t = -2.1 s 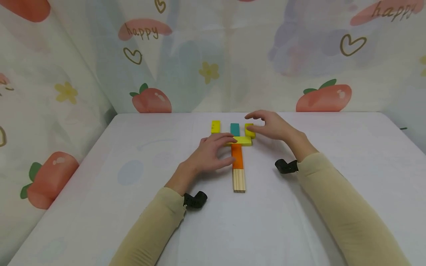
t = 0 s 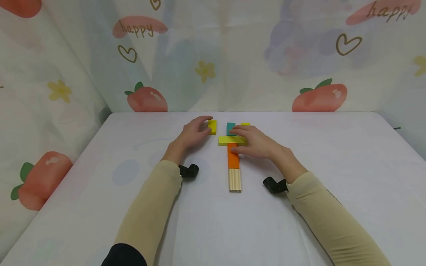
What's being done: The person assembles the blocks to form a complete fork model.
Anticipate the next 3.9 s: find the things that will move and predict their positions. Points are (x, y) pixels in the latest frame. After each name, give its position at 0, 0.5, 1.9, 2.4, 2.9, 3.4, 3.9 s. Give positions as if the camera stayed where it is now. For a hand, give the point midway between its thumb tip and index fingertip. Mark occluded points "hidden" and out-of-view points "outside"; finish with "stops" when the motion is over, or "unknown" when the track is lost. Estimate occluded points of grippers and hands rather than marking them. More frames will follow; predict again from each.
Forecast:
left hand: (219, 124) (219, 124) (223, 127) stops

